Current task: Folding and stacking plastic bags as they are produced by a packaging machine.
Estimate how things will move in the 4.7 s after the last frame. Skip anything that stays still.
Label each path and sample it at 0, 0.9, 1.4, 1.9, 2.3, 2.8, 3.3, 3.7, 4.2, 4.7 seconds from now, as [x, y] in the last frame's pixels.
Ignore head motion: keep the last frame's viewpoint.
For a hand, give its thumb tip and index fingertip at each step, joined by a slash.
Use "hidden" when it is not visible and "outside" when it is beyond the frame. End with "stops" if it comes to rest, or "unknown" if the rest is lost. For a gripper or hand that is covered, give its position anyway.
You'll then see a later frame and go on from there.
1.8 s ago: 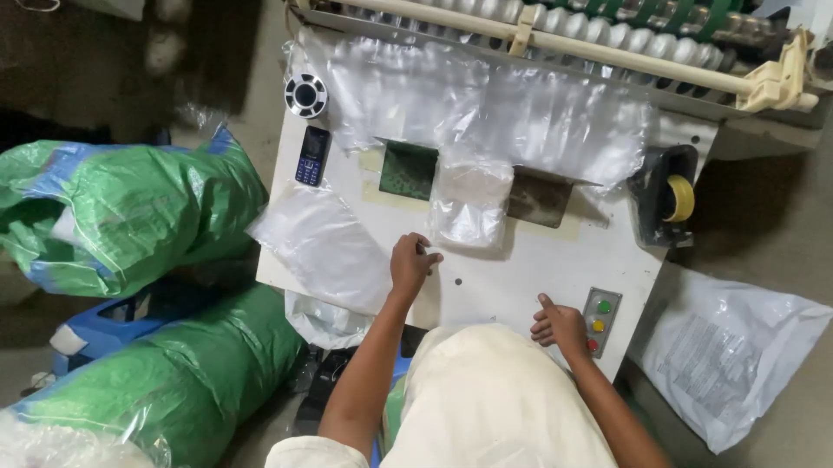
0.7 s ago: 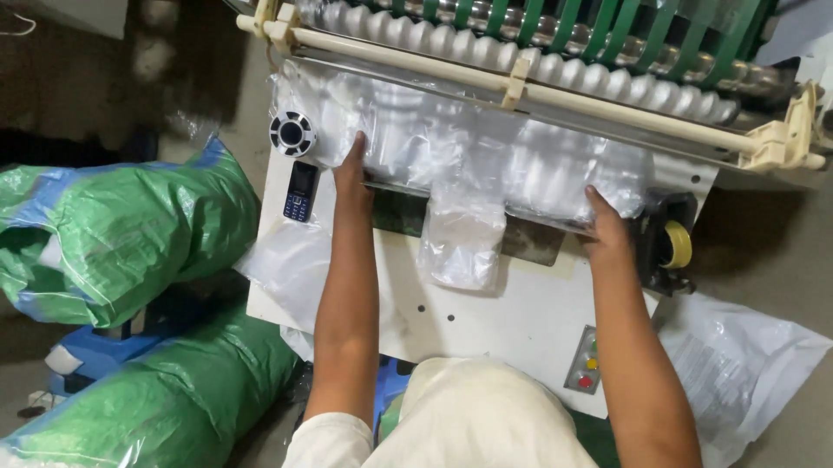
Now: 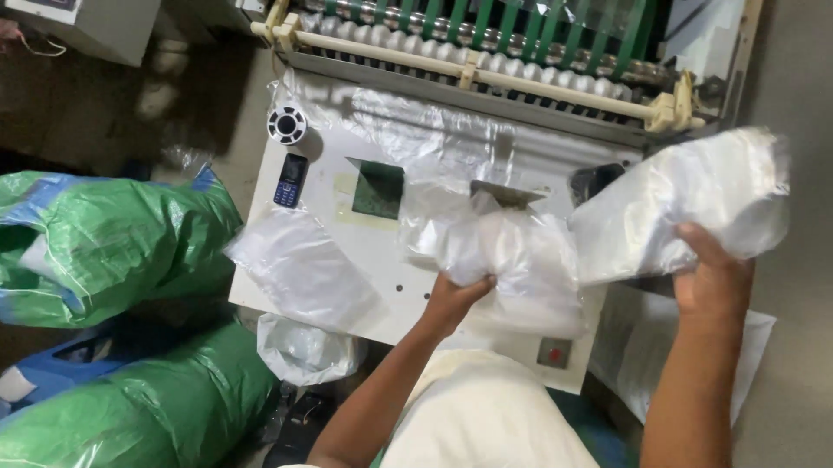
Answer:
stack of clear plastic bags: [683, 208] [541, 376] [520, 309] [478, 335] [495, 326] [487, 335] [506, 335] [529, 353] [534, 371] [534, 371]
stack of clear plastic bags: [514, 266] [516, 257] [516, 257] [516, 257] [516, 257] [516, 257] [516, 257] [516, 257] [516, 257] [528, 299]
single clear plastic bag: hidden hidden hidden [289, 286] [296, 273] [313, 287] [436, 324] [509, 331] [534, 371] [534, 371]
left hand: [493, 280]/[488, 267] [501, 340]/[499, 353] [512, 310]/[462, 286] [433, 309]/[432, 307] [346, 284]/[341, 292] [378, 281]/[373, 283] [463, 281]/[465, 294] [502, 312]/[497, 304] [476, 280]/[454, 269] [513, 323]/[508, 305]
right hand: [677, 228]/[730, 185] [545, 355]/[529, 348] [515, 313]/[527, 301] [477, 334]/[484, 313] [493, 325]/[510, 300] [492, 330]/[503, 314] [490, 326]/[504, 306] [526, 325]/[518, 310] [559, 314]/[560, 301] [552, 300]/[550, 276]

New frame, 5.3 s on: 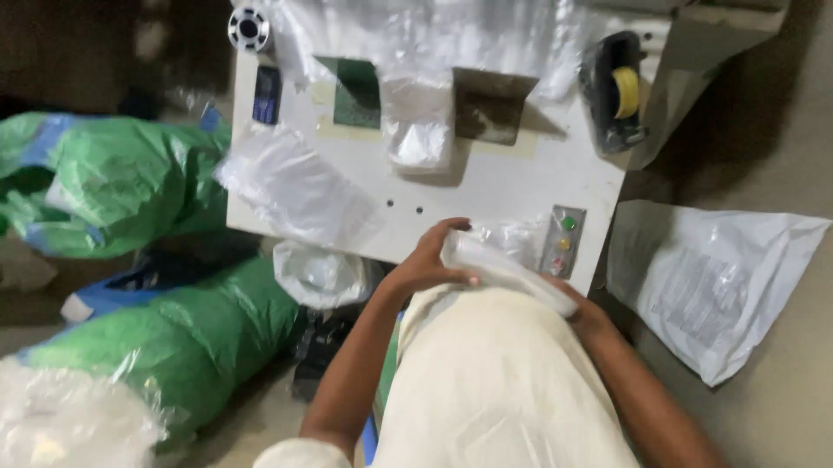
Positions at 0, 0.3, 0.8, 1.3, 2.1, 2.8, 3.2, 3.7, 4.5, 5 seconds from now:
stack of clear plastic bags: [505, 242] [505, 242] [505, 242] [505, 242] [428, 252] [443, 243] [425, 244] [404, 267] [545, 257] [512, 258]
stack of clear plastic bags: [508, 273] [489, 237] [501, 193] [487, 206] [464, 224] [492, 221] [480, 223] [462, 230] [536, 220] [502, 231]
single clear plastic bag: [505, 242] [505, 242] [505, 242] [505, 242] [425, 250] [440, 244] [421, 245] [404, 267] hidden hidden
single clear plastic bag: hidden hidden hidden hidden [283, 186] [282, 183] [290, 191] [382, 209] [530, 218] [502, 232]
left hand: [476, 286]/[467, 223] [464, 218]/[435, 196] [495, 227]/[471, 207] [440, 231]/[426, 215] [451, 230]/[444, 203] [348, 207]/[343, 216] [339, 203]/[339, 204] [421, 198]/[415, 193] [584, 239]/[580, 233] [546, 235]/[548, 213]
right hand: [544, 235]/[516, 243] [521, 236]/[525, 225] [505, 221]/[515, 205] [504, 233]/[512, 210] [458, 230]/[483, 212] [505, 229]/[521, 223] [493, 232]/[509, 227] [478, 231]/[494, 228] [556, 244]/[558, 240] [546, 196]/[549, 199]

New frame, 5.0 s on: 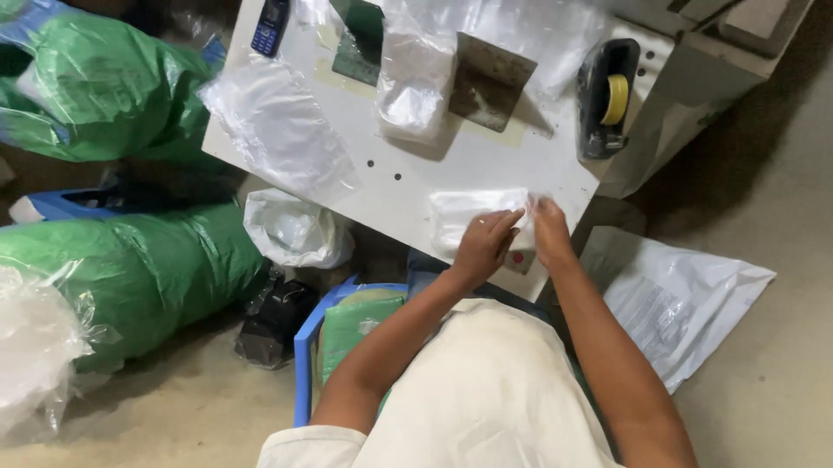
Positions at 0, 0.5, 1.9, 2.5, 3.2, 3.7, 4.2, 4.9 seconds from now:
stack of clear plastic bags: [479, 226] [460, 216] [460, 223] [455, 168] [454, 179] [458, 201] [421, 47] [414, 75]
stack of clear plastic bags: [479, 218] [463, 209] [463, 220] [460, 164] [454, 174] [458, 198] [421, 44] [415, 72]
single clear plastic bag: [479, 218] [462, 209] [463, 220] [460, 164] [454, 174] [457, 198] [421, 44] [415, 73]
left hand: [519, 231]/[526, 209] [472, 208]/[488, 177] [455, 202]/[452, 194] [453, 174]/[453, 172] [479, 193]/[480, 192] [408, 146]/[408, 152] [416, 61]/[392, 59] [405, 89]/[374, 66]
right hand: [529, 198]/[532, 203] [470, 207]/[490, 174] [470, 201]/[476, 186] [609, 122]/[621, 146] [497, 177]/[498, 199] [462, 200]/[483, 202] [424, 56]/[442, 85] [440, 96]/[473, 105]

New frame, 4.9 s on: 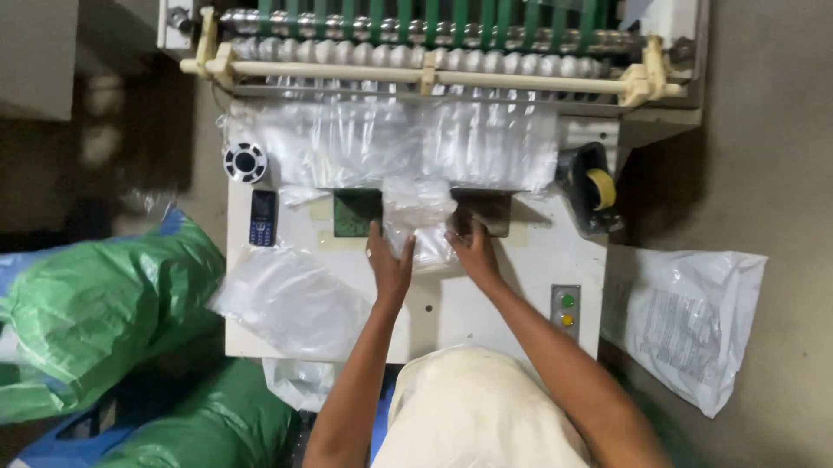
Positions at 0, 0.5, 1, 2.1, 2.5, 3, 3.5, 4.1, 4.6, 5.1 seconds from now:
stack of clear plastic bags: [488, 146] [488, 146] [488, 146] [488, 146] [488, 146] [488, 146] [488, 146] [488, 146] [488, 155] [607, 186]
stack of clear plastic bags: [345, 143] [345, 143] [345, 143] [345, 143] [345, 143] [345, 143] [345, 143] [345, 143] [330, 150] [417, 221]
left hand: [415, 238]/[376, 224] [461, 325]/[439, 316] [458, 323]/[441, 323] [453, 311]/[448, 321] [449, 304]/[445, 319] [448, 304]/[443, 318] [447, 305]/[447, 315] [262, 196]/[303, 203] [309, 148]/[309, 175] [404, 255]/[400, 243]
right hand: [445, 230]/[470, 221] [509, 320]/[512, 340] [525, 333]/[527, 349] [516, 328]/[530, 347] [516, 329]/[546, 338] [517, 327]/[536, 346] [517, 326]/[524, 337] [560, 177]/[546, 186] [518, 162]/[531, 172] [619, 197]/[660, 161]

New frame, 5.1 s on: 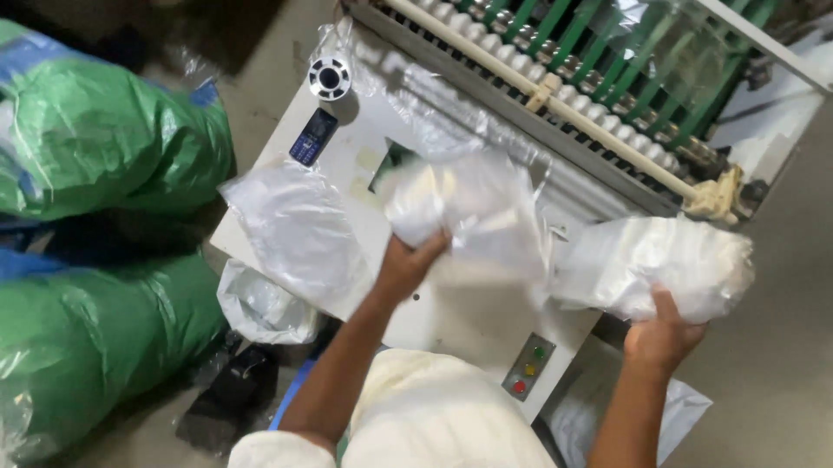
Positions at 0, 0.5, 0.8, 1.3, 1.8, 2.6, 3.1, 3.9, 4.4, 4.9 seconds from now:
stack of clear plastic bags: [657, 269] [624, 369] [509, 391] [501, 392] [485, 360] [514, 357] [512, 365] [493, 378] [486, 357] [488, 340]
stack of clear plastic bags: [469, 214] [482, 312] [498, 288] stops
single clear plastic bag: hidden hidden hidden hidden [306, 273] [298, 249] [317, 259] [490, 373] [488, 369] [491, 348]
left hand: [446, 238]/[445, 225] [472, 309]/[451, 284] [477, 404]/[472, 397] [479, 377]/[470, 358] [492, 334]/[479, 331] [376, 289]/[352, 283] [375, 286]/[379, 286] [488, 335]/[480, 335] [471, 307]/[473, 322] [492, 339]/[488, 337]
right hand: [653, 285]/[701, 272] [605, 370]/[631, 345] [530, 405]/[537, 357] [546, 365]/[499, 353] [514, 353]/[522, 329] [505, 350]/[523, 331] [500, 354]/[514, 338] [492, 362]/[478, 342] [492, 360]/[492, 345] [490, 349]/[483, 326]

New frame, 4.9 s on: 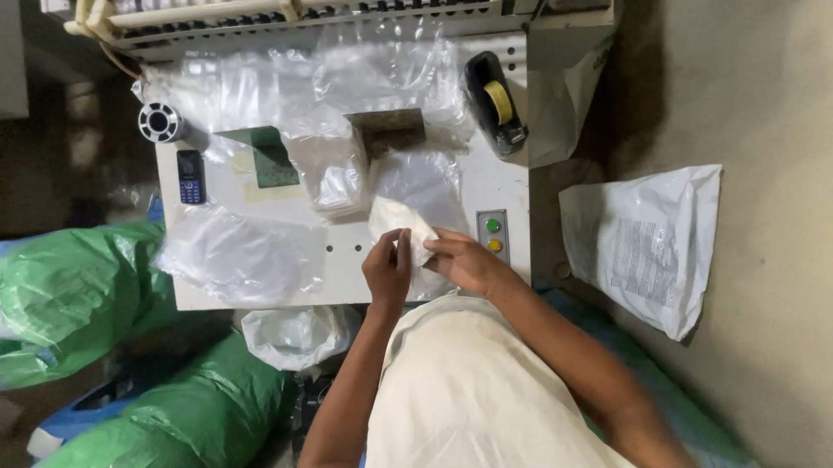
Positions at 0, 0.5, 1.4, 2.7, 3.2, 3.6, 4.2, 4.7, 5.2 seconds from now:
stack of clear plastic bags: [406, 237] [465, 271] [453, 265] [453, 265] [453, 265] [453, 265] [447, 253] [451, 257] [449, 247]
stack of clear plastic bags: [423, 191] [423, 191] [429, 199] [443, 212] [463, 205] [423, 239] [437, 242] [443, 238] [437, 229]
single clear plastic bag: [406, 241] [471, 272] [453, 265] [453, 265] [453, 265] [453, 265] [447, 253] [445, 259] [443, 249]
left hand: [405, 233]/[406, 234] [435, 381]/[404, 327] [415, 218]/[391, 223] [429, 231]/[387, 225] [430, 272]/[420, 264] [410, 265]/[393, 247] [431, 259]/[418, 231] [358, 240]/[361, 243] [336, 252]/[332, 256]
right hand: [422, 244]/[412, 230] [472, 259]/[459, 261] [450, 202]/[475, 189] [454, 227]/[465, 217] [463, 230]/[476, 216] [444, 260]/[447, 236] [430, 246]/[465, 232] [450, 240]/[469, 222] [446, 239]/[462, 216]

